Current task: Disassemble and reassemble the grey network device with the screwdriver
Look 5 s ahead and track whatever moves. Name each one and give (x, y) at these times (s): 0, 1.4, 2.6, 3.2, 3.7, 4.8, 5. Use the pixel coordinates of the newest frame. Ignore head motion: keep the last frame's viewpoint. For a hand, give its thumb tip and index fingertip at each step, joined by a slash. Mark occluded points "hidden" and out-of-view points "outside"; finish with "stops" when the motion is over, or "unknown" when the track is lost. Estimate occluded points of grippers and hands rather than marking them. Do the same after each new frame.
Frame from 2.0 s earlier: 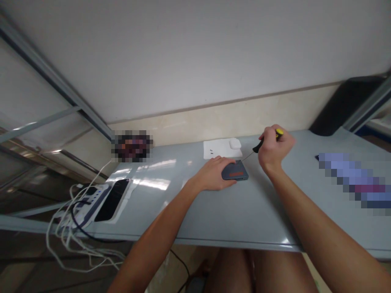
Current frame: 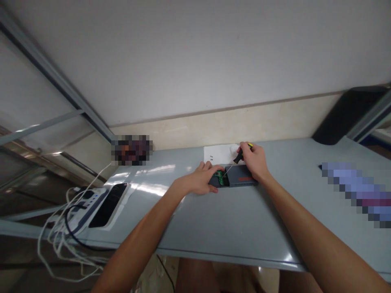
left hand: (217, 192)/(224, 172) (225, 181)/(231, 170) stops
right hand: (240, 144)/(237, 153) (243, 143)/(243, 152) (238, 151)/(239, 158) (238, 150)/(239, 157) (235, 148)/(237, 154) (234, 145)/(233, 137) (232, 147)/(234, 143)

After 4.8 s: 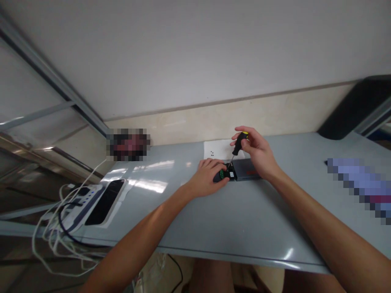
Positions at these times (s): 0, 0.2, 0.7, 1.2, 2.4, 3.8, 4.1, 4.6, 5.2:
right hand: (238, 140)/(236, 131) (236, 141)/(238, 137) (236, 142)/(238, 137) (235, 143)/(242, 140) (232, 146)/(239, 142) (235, 142)/(236, 140) (238, 141)/(237, 135) (237, 143)/(239, 136) (236, 142)/(238, 141)

